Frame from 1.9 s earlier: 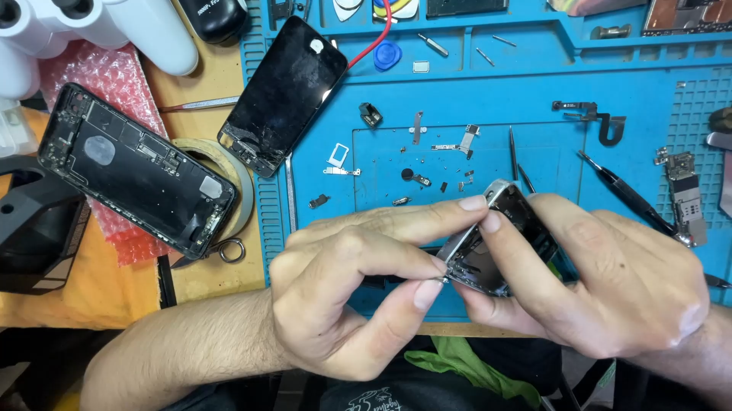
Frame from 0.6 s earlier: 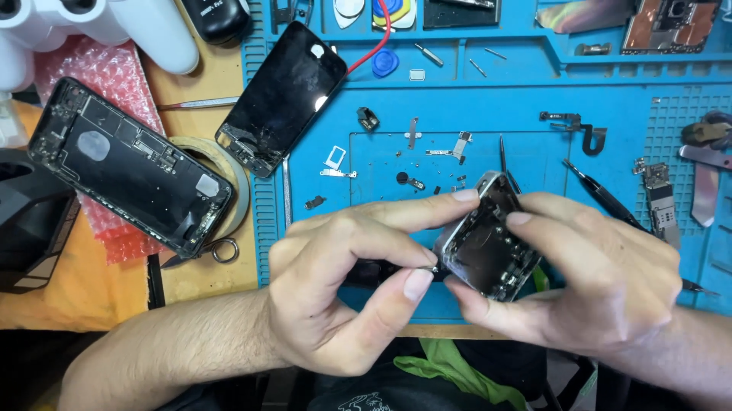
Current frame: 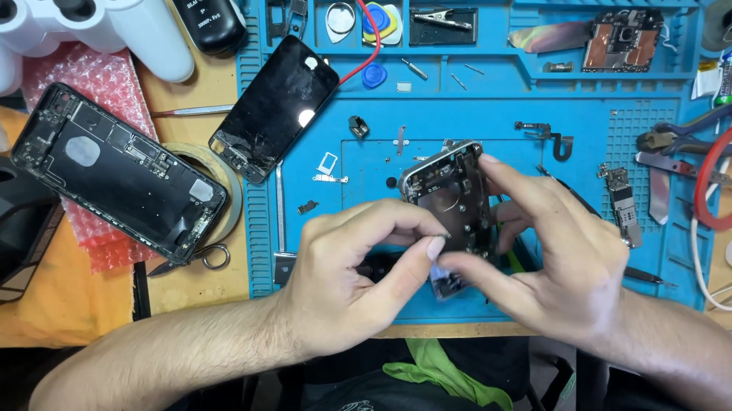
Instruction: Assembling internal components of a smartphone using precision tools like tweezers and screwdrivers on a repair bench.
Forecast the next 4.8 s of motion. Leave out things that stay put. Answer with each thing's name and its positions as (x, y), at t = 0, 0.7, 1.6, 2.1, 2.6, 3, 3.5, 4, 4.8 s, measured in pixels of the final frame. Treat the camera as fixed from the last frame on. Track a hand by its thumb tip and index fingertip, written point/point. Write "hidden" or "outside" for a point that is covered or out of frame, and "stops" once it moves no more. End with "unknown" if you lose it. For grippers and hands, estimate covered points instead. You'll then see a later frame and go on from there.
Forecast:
silver phone housing: (453, 212) (461, 254) (452, 250) (455, 252) (457, 248) (458, 247) (462, 250) (466, 253) (491, 299)
tiny silver phone button: (447, 236) (468, 273) (472, 301) (471, 300) (470, 298) (470, 296) (476, 302) (478, 310) hidden
left hand: (434, 240)/(436, 240) (450, 273)/(459, 262) (458, 303)/(462, 297) (454, 298)/(461, 290) (449, 292)/(453, 293) (453, 295)/(456, 292) (461, 293)/(458, 297) (462, 305)/(462, 298) (481, 338)/(462, 336)
right hand: (440, 261)/(492, 167) (500, 236)/(530, 193) (481, 232)/(491, 203) (479, 225)/(497, 203) (483, 209)/(490, 202) (494, 217)/(494, 205) (502, 223)/(527, 194) (495, 222)/(510, 204) (536, 301)/(539, 275)

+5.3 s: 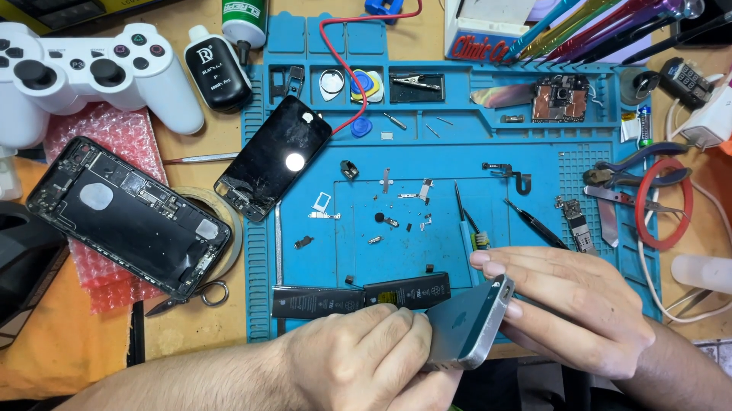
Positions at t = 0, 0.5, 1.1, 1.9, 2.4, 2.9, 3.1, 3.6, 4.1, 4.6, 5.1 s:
silver phone housing: (467, 324) (465, 318) (446, 285) (423, 276) (419, 281) (416, 279) (415, 269) (418, 267) (424, 270) (417, 271) (419, 293)
tiny silver phone button: hidden hidden (457, 335) (443, 302) (441, 301) (440, 299) (439, 301) (442, 301) (447, 306) stops
left hand: (463, 362)/(440, 358) (461, 353)/(433, 360) (441, 334)/(446, 321) (432, 309)/(429, 295) (433, 307)/(430, 301) (429, 304)/(433, 294) (427, 300)/(433, 293) (427, 306)/(433, 293) (438, 314)/(438, 295) (427, 318)/(434, 302) (432, 314)/(450, 307)
right hand: (508, 324)/(505, 302) (490, 303)/(537, 299) (478, 280)/(519, 225) (449, 286)/(495, 221) (452, 302)/(452, 291) (450, 299)/(452, 287) (456, 303)/(453, 294) (457, 298)/(452, 297) (456, 306)/(455, 300) (480, 304)/(454, 313) (477, 322)/(457, 318)

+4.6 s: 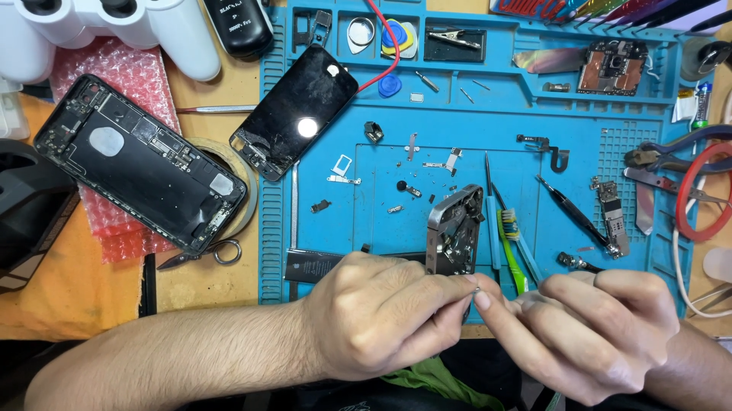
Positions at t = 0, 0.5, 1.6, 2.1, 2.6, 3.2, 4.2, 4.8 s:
silver phone housing: (453, 245) (454, 270) (457, 249) (454, 246) (494, 291) (497, 303) (490, 297) (490, 296)
tiny silver phone button: (476, 290) (477, 288) (478, 277) (477, 272) hidden hidden hidden hidden
left hand: (461, 295)/(469, 280) (468, 293)/(487, 286) (463, 276)/(465, 271) (463, 274)/(465, 266) (487, 321)/(479, 311) (480, 341)/(461, 324) (480, 341)/(460, 330) (485, 347)/(465, 328)
right hand: (512, 286)/(483, 293) (508, 304)/(486, 298) (530, 361)/(559, 382) (547, 367)/(519, 381) (524, 271)/(532, 228) (521, 283)/(537, 244) (524, 284)/(529, 226) (517, 281)/(525, 223)

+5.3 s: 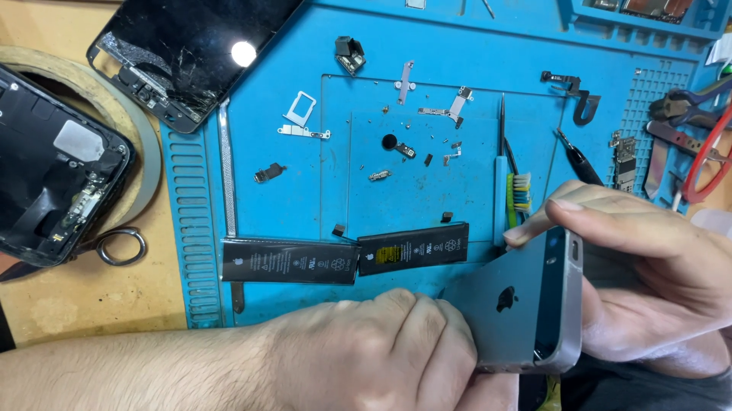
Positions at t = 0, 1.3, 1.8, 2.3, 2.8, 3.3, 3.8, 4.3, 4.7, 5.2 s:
silver phone housing: (512, 304) (516, 294) (499, 245) (493, 274) (471, 273) (467, 278) (464, 281) (465, 243) (473, 216) (448, 207)
tiny silver phone button: hidden hidden (538, 338) (538, 298) (566, 304) (563, 309) (524, 221) (467, 161) (467, 133) (462, 176)
left hand: (506, 373)/(489, 346) (520, 379)/(523, 379) (516, 305)/(498, 333) (516, 305)/(517, 286) (544, 390)/(536, 275) (568, 403)/(530, 283) (501, 219)/(483, 215) (452, 142)/(440, 152) (442, 131)/(433, 148) (447, 177)/(448, 181)
right hand: (552, 272)/(565, 203) (555, 260)/(562, 198) (523, 269)/(552, 139) (520, 268)/(548, 125) (475, 275)/(540, 186) (475, 278)/(536, 184) (474, 270)/(503, 150) (484, 239)/(520, 106) (496, 215)/(545, 78) (474, 221)/(522, 99)

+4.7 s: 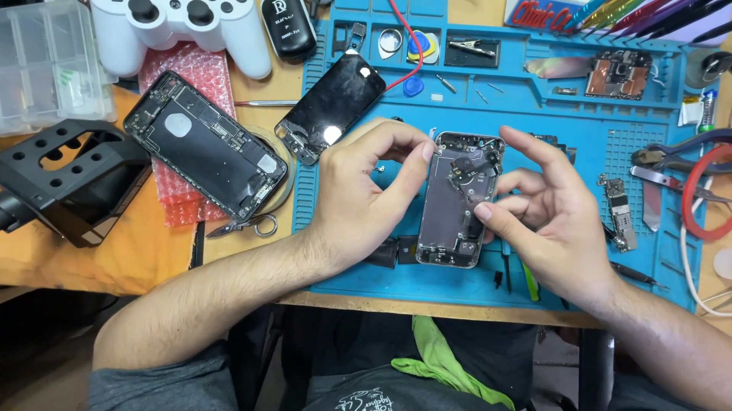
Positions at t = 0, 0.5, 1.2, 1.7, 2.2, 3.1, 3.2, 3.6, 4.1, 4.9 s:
silver phone housing: (459, 200) (450, 202) (431, 182) (433, 181) (435, 185) (428, 192) (427, 192) (430, 194) (434, 200) (459, 207)
long silver tweezers: hidden hidden hidden (722, 292) (722, 292) (722, 292) (722, 292) (731, 308) outside outside
tiny silver phone button: (439, 147) (452, 178) (433, 150) (432, 149) hidden hidden hidden hidden hidden hidden
left hand: (426, 145)/(427, 155) (442, 177)/(446, 183) (425, 148)/(427, 151) (422, 145)/(426, 148) (427, 147)/(430, 150) (425, 153)/(421, 151) (425, 153)/(422, 151) (428, 154)/(424, 154) (432, 161)/(429, 160) (457, 171)/(458, 173)
right hand: (483, 209)/(505, 131) (471, 214)/(495, 143) (610, 189)/(613, 177) outside (698, 208)/(705, 200) outside outside outside outside outside

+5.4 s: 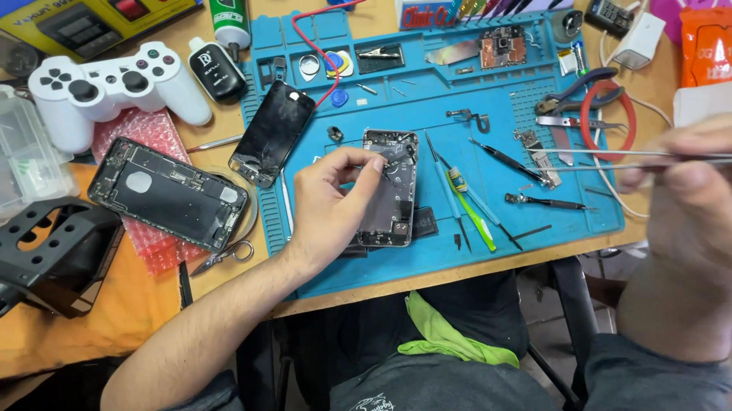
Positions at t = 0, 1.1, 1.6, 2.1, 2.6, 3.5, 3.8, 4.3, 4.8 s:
silver phone housing: (388, 188) (402, 173) (403, 177) (396, 171) (398, 184) (387, 204) (381, 224) stops
long silver tweezers: (635, 159) (491, 129) (494, 131) (503, 126) (507, 113) (485, 122) (478, 124) (474, 131) (467, 138)
tiny silver phone button: hidden (407, 174) (408, 174) (421, 178) (445, 159) (435, 183) (432, 186) (428, 192) (418, 193)
left hand: (377, 161)/(383, 165) (394, 173)/(396, 164) (396, 175)/(397, 167) (389, 170)/(393, 157) (381, 176)/(400, 161) (380, 184)/(385, 132) (383, 184)/(401, 171) (395, 182)/(400, 174) (390, 184)/(400, 171)
right hand: (686, 174)/(682, 148) (487, 136)/(519, 108) (485, 141)/(524, 116) (499, 131)/(535, 108) (518, 98)/(514, 109) (492, 115)/(508, 81) (486, 116)/(499, 86) (479, 122)/(495, 92) (473, 129)/(489, 100)

